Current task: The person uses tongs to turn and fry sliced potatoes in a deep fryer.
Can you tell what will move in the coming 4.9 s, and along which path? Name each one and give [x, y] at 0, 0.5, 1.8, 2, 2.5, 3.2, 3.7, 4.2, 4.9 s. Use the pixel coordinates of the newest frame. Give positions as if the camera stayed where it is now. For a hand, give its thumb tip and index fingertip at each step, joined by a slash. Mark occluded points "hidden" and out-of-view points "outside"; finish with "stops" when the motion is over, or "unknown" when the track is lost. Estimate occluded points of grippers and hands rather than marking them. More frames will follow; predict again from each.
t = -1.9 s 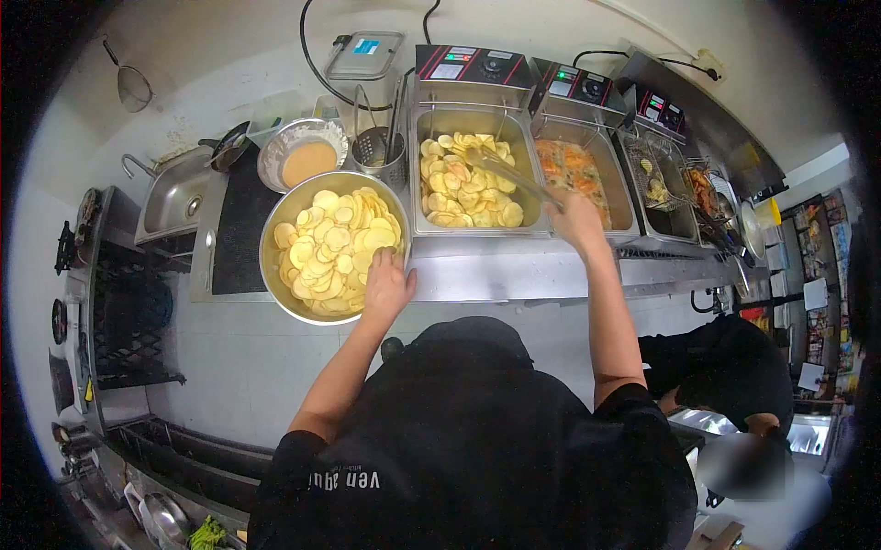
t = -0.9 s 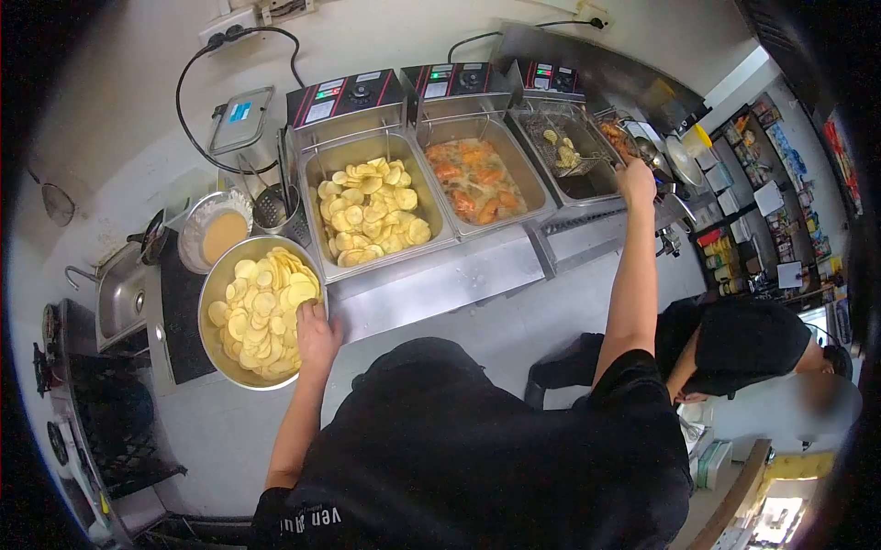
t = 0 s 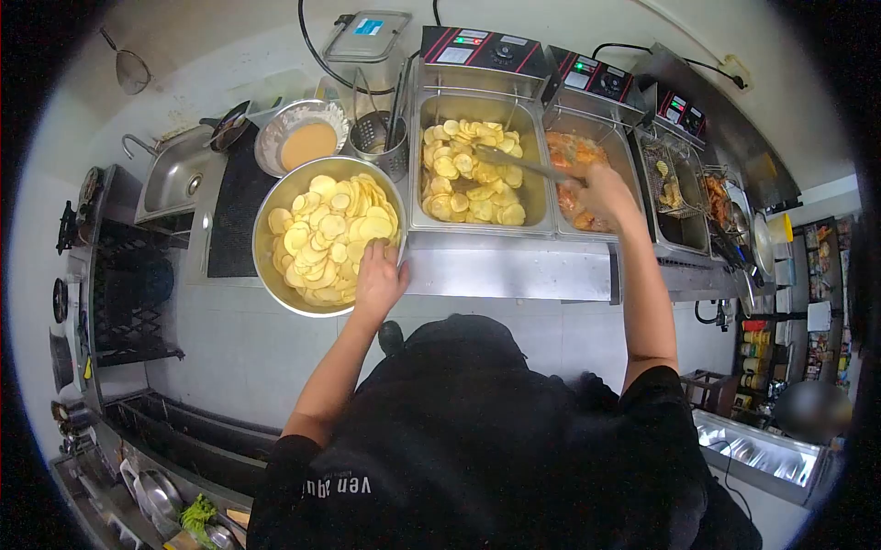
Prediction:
metal tongs: [526, 165] [496, 186] [667, 188] [722, 214] [550, 187] [500, 187] [517, 176] [656, 169] [534, 206]
right hand: [570, 184]/[569, 172] [533, 203]/[534, 199] [686, 228]/[687, 224] [730, 242]/[734, 244] [595, 213]/[593, 201] [545, 202]/[547, 188] [561, 199]/[559, 187] [679, 211]/[681, 202] [575, 227]/[572, 236]

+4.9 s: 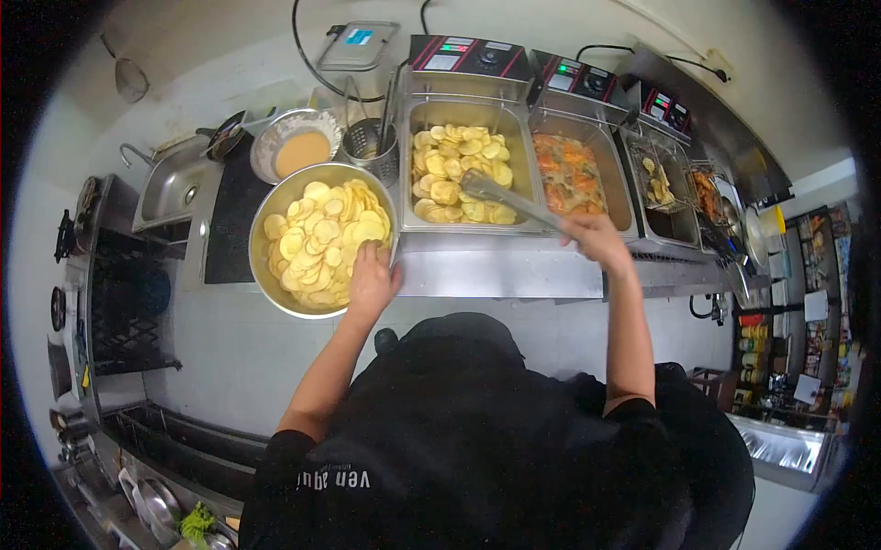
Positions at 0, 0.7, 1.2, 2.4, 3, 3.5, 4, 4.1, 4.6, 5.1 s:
metal tongs: [520, 203] [484, 208] [476, 202] [464, 208] [459, 208] [488, 192] [499, 192] [510, 195] [695, 190] [568, 205]
right hand: [562, 222]/[559, 231] [521, 223]/[519, 229] [512, 223]/[510, 226] [495, 232]/[498, 218] [491, 225]/[492, 212] [527, 219]/[529, 202] [541, 226]/[539, 217] [552, 225]/[551, 216] [702, 215]/[705, 216] [593, 226]/[594, 206]

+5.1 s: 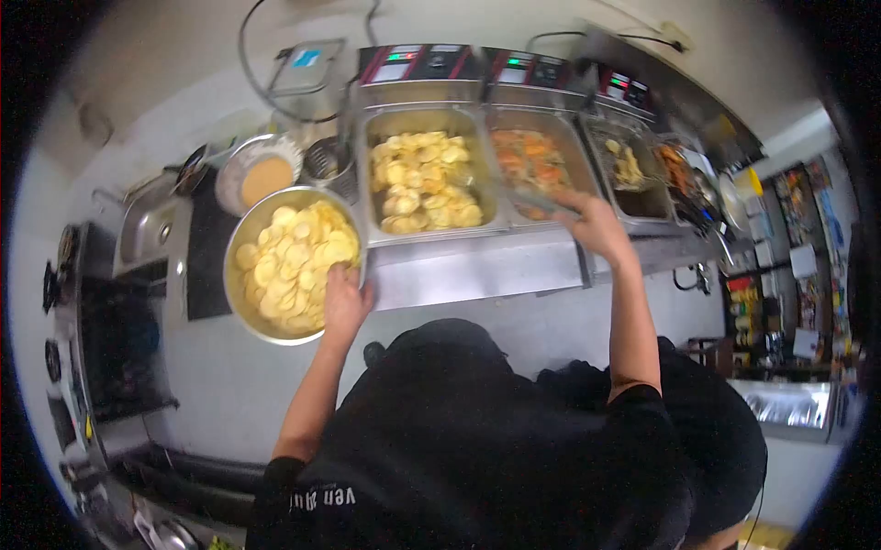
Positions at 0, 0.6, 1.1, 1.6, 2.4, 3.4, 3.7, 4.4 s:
metal tongs: [530, 199] [469, 180] [437, 163] [499, 158] [652, 155] [468, 186] [503, 170] [426, 203]
right hand: [558, 217]/[556, 196] [512, 198]/[503, 178] [478, 160]/[468, 146] [543, 175]/[540, 160] [665, 181]/[671, 172] [512, 196]/[510, 192] [542, 183]/[545, 179] [463, 215]/[466, 200]

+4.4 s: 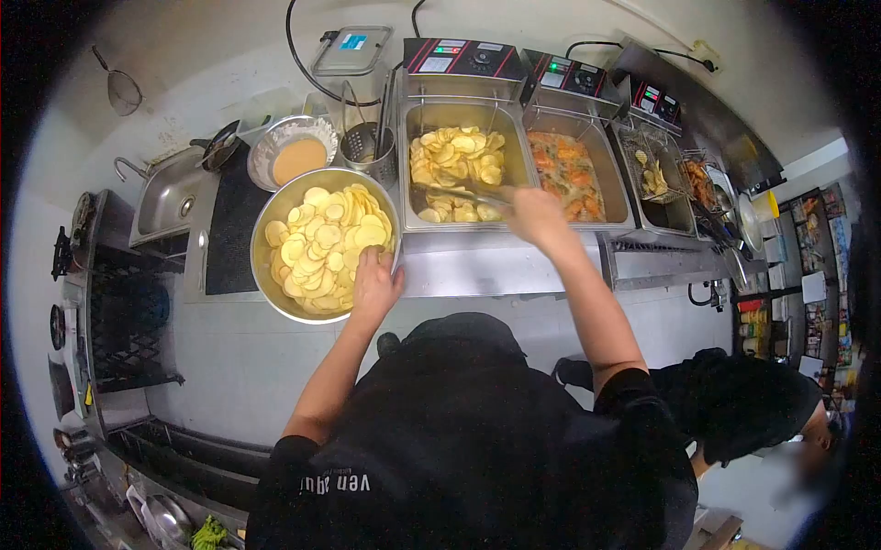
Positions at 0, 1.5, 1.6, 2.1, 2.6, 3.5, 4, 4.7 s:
metal tongs: [468, 194] [532, 186] [531, 186] [660, 163] [620, 161] [506, 202] [498, 207] [499, 195]
right hand: [504, 208]/[506, 194] [570, 208]/[564, 191] [569, 209]/[563, 191] [681, 196]/[686, 186] [642, 187]/[646, 173] [545, 216]/[548, 224] [535, 217]/[540, 226] [542, 217]/[540, 204]

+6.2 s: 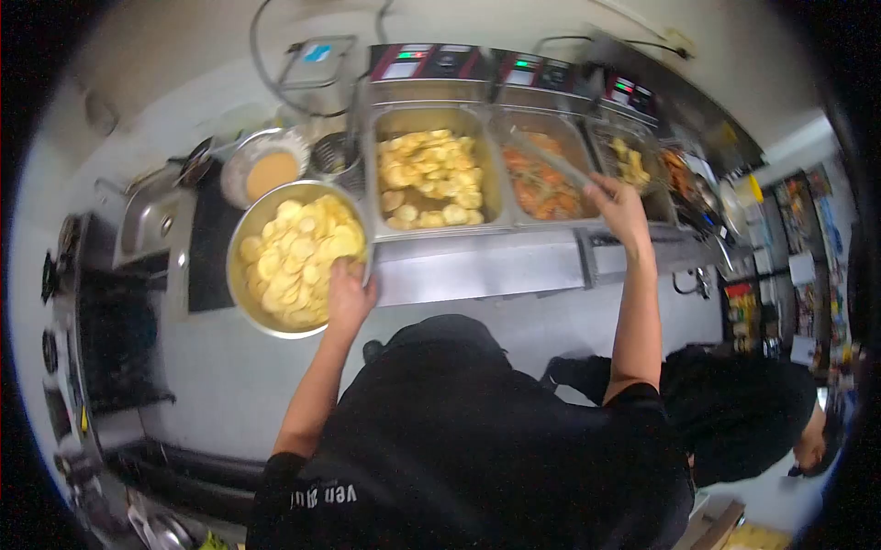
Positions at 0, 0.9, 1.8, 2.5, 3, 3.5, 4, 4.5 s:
metal tongs: [556, 162] [484, 185] [539, 184] [494, 172] [532, 166] [535, 156] [521, 193] [544, 191]
right hand: [587, 188]/[591, 174] [524, 206]/[526, 193] [556, 199]/[557, 188] [521, 202]/[521, 202] [562, 198]/[565, 192] [579, 195]/[582, 181] [558, 219]/[557, 206] [585, 223]/[584, 211]

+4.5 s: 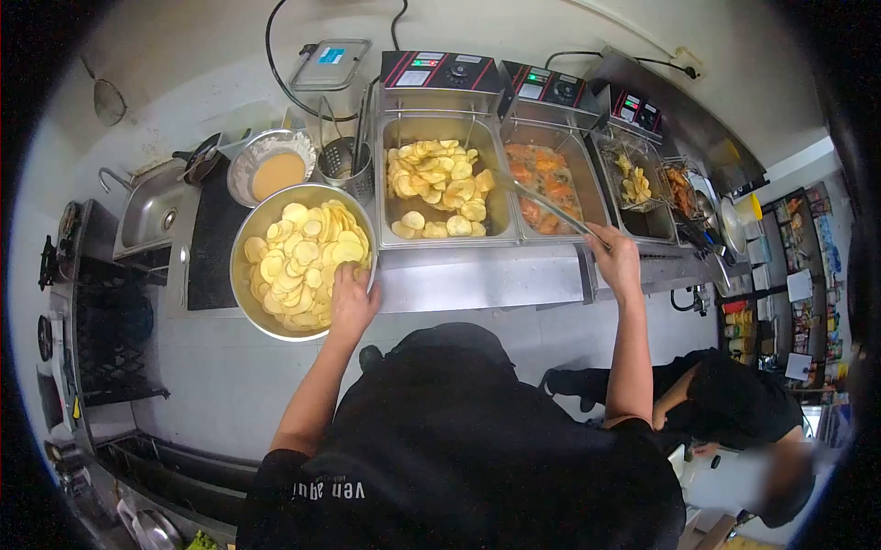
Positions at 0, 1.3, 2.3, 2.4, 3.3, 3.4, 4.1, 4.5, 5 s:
metal tongs: [551, 206] [445, 190] [454, 176] [452, 181] [489, 182] [553, 176] [528, 181] [462, 205] [497, 205]
right hand: [589, 239]/[590, 228] [496, 210]/[488, 198] [498, 201]/[493, 189] [494, 207]/[490, 195] [530, 212]/[532, 200] [581, 210]/[584, 200] [547, 203]/[555, 198] [486, 231]/[493, 235] [524, 221]/[529, 215]

